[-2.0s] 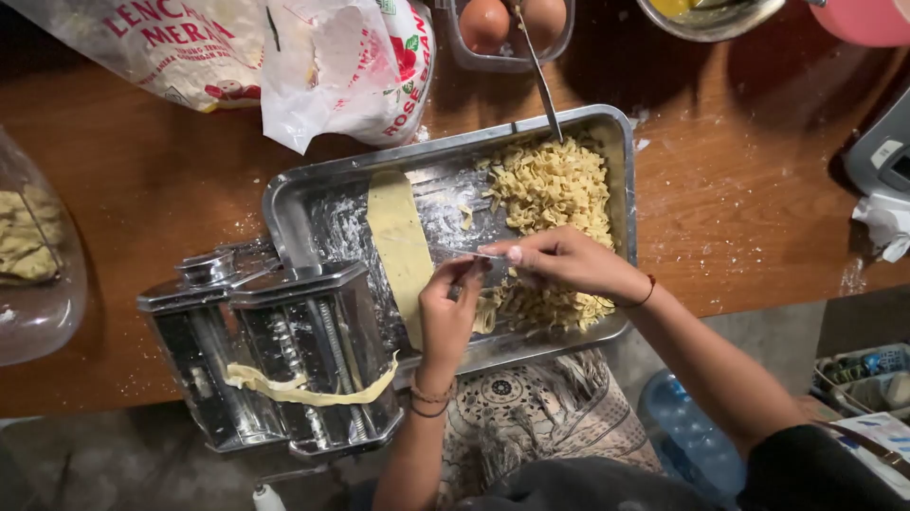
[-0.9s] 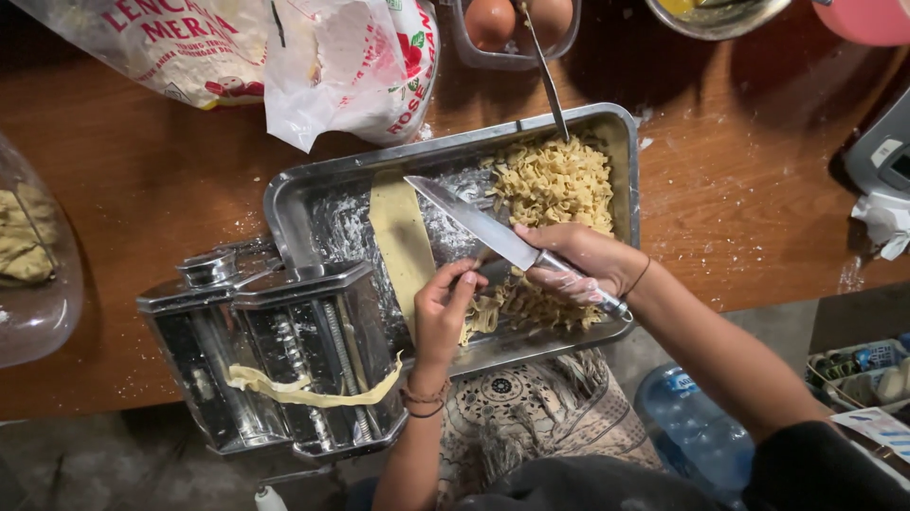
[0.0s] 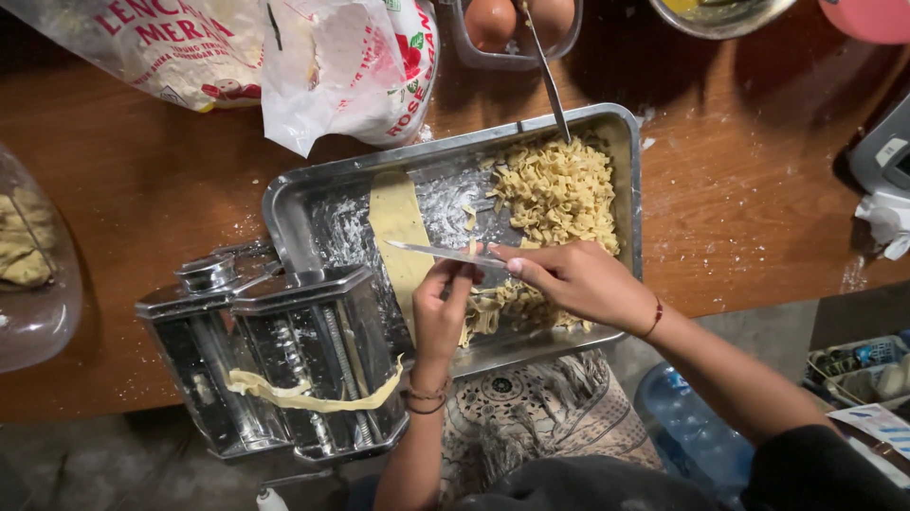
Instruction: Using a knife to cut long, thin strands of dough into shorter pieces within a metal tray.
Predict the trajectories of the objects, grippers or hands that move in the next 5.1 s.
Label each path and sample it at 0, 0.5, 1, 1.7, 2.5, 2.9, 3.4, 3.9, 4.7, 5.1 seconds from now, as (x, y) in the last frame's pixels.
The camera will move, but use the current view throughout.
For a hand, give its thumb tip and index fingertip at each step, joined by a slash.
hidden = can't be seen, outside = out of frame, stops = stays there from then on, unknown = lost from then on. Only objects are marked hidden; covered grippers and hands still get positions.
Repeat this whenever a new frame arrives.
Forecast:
steel kitchen knife: (486, 261) (485, 250) (474, 269) (480, 267) (481, 263) (476, 258) (504, 251) (526, 240) (484, 269) (489, 251)
right hand: (515, 269)/(495, 259) (507, 260)/(485, 243) (500, 278)/(483, 265) (507, 274)/(488, 253) (503, 270)/(486, 250) (507, 269)/(487, 252) (521, 234)/(483, 254) (546, 217)/(567, 280) (513, 282)/(487, 263) (514, 254)/(490, 246)

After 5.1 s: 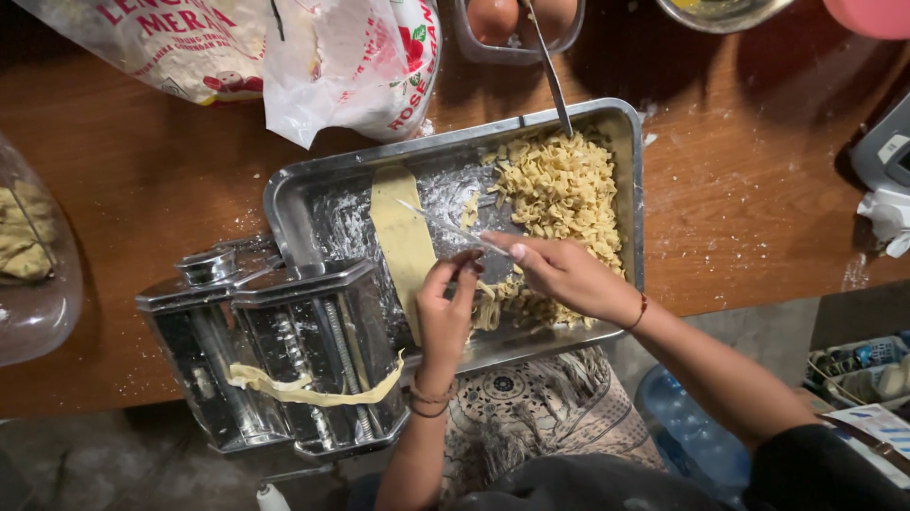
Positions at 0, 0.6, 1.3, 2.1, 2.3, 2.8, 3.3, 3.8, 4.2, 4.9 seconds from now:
steel kitchen knife: (491, 247) (482, 258) (487, 271) (481, 273) (479, 272) (496, 248) (486, 269) (492, 257) (483, 271) (489, 271)
left hand: (471, 270)/(479, 263) (472, 268)/(483, 265) (481, 278)/(482, 270) (479, 282)/(479, 277) (472, 289)/(474, 282) (483, 273)/(493, 271) (477, 280)/(482, 274) (480, 273)/(483, 270) (479, 279)/(482, 274) (480, 282)/(485, 280)
right hand: (515, 250)/(492, 242) (509, 260)/(488, 254) (514, 284)/(488, 254) (507, 281)/(485, 255) (503, 286)/(481, 262) (528, 258)/(499, 234) (513, 284)/(490, 254) (522, 270)/(495, 244) (506, 285)/(491, 273) (516, 286)/(494, 260)

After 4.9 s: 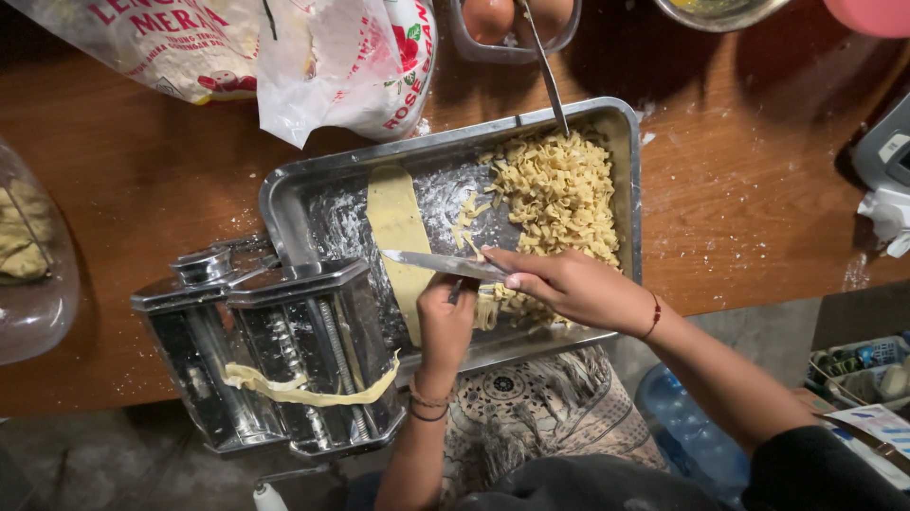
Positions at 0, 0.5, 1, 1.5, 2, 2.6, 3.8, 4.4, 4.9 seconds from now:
steel kitchen knife: (485, 271) (485, 253) (481, 274) (498, 237) (487, 277) (488, 264) (488, 280) (490, 266) (482, 284)
right hand: (512, 286)/(491, 260) (512, 265)/(492, 245) (507, 289)/(485, 267) (533, 248)/(504, 228) (513, 291)/(490, 258) (516, 276)/(491, 251) (518, 294)/(492, 267) (517, 284)/(493, 262) (506, 300)/(484, 282)

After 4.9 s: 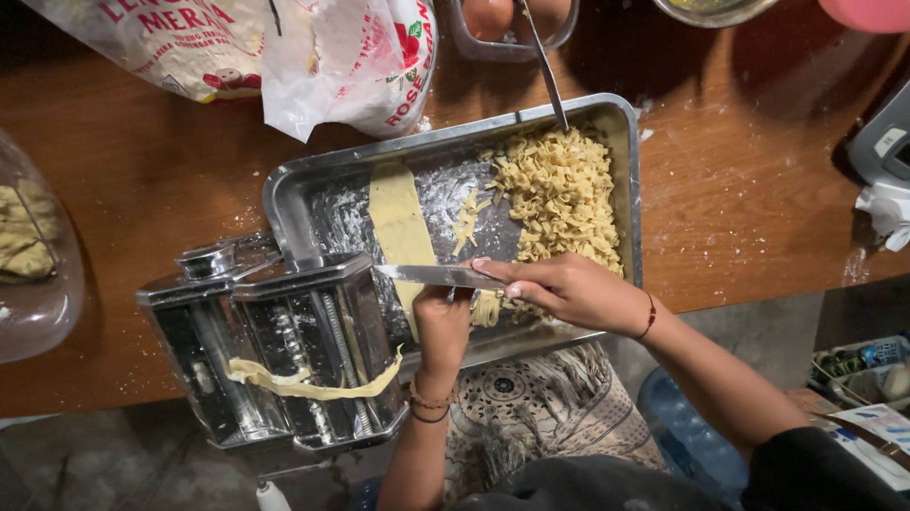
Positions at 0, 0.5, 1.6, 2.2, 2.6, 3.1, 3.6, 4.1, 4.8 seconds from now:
steel kitchen knife: (482, 278) (487, 278) (523, 244) (530, 254) (527, 285) (532, 276) (562, 234) (561, 255) (555, 282)
thin dough strand: (471, 263) (473, 265) (490, 257) (494, 266) (490, 282) (495, 283) (509, 282) (539, 310) (538, 302)
left hand: (476, 280)/(474, 276) (480, 282)/(476, 275) (483, 273)/(485, 266) (493, 279)/(488, 274) (484, 279)/(479, 270) (489, 280)/(483, 271) (509, 289)/(504, 284) (538, 309)/(533, 298) (543, 299)/(534, 298)
right hand: (507, 293)/(484, 276) (518, 285)/(486, 267) (545, 231)/(552, 278) (556, 246)/(522, 264) (549, 273)/(508, 279) (564, 263)/(517, 281) (547, 289)/(521, 262) (542, 310)/(561, 314) (541, 302)/(536, 293)

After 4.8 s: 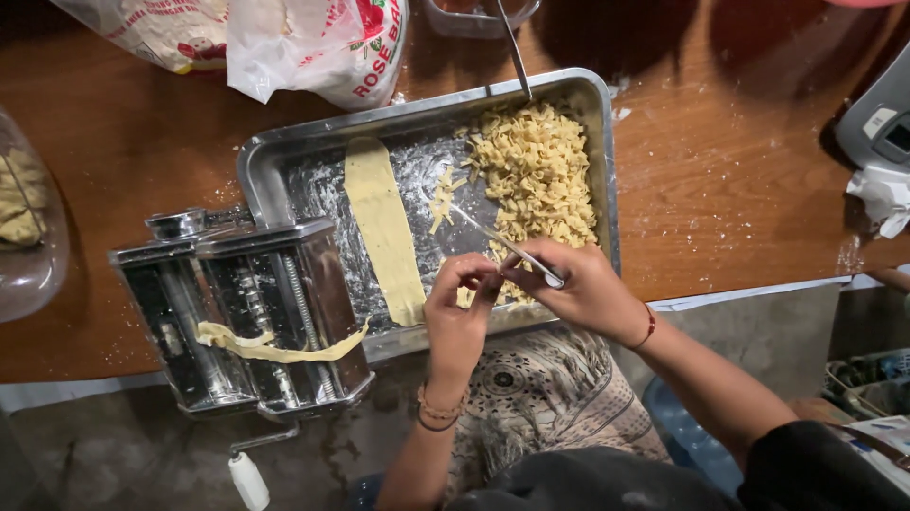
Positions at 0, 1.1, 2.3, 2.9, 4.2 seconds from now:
steel kitchen knife: (518, 251) (529, 228) (520, 226) (520, 217) (513, 246)
thin dough strand: (500, 271) (503, 270) (494, 265) (488, 269) (476, 262)
left hand: (505, 269)/(497, 268) (498, 275)/(500, 271) (494, 268)/(493, 259) (479, 264)/(482, 261) (468, 267)/(466, 263)

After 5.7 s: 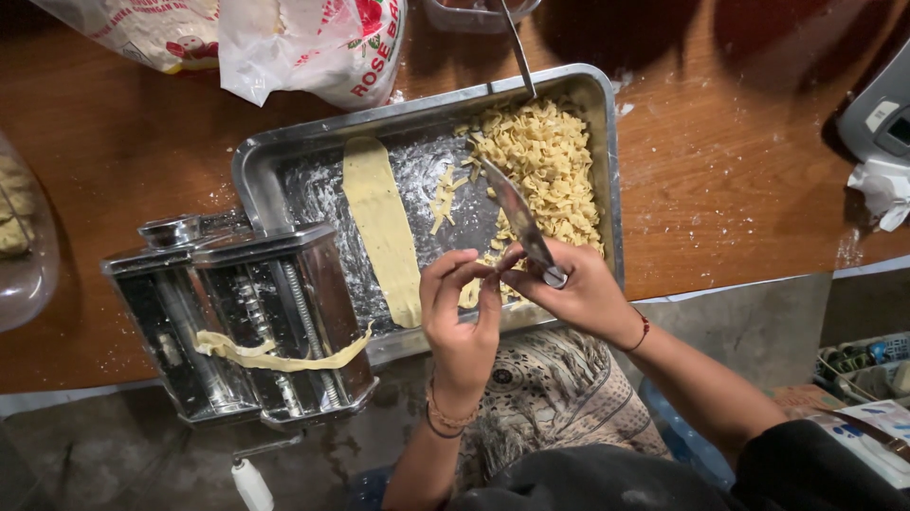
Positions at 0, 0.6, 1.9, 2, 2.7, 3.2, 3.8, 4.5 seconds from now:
steel kitchen knife: (528, 234) (525, 239) (529, 224) (530, 224) (514, 236) (480, 268) (460, 251) (482, 181)
thin dough strand: (496, 270) (499, 266) (495, 262) (500, 266) (482, 262) (472, 254) (457, 237) (438, 206)
left hand: (490, 269)/(489, 267) (497, 276)/(492, 276) (488, 272)/(493, 263) (488, 273)/(491, 265) (478, 277)/(483, 272) (477, 272)/(474, 276) (456, 253)/(458, 262) (435, 229)/(439, 212)
right hand: (498, 277)/(497, 264) (501, 267)/(497, 256) (503, 270)/(500, 256) (505, 274)/(501, 259) (540, 257)/(498, 257) (515, 276)/(483, 257) (490, 261)/(463, 237) (516, 206)/(488, 186)

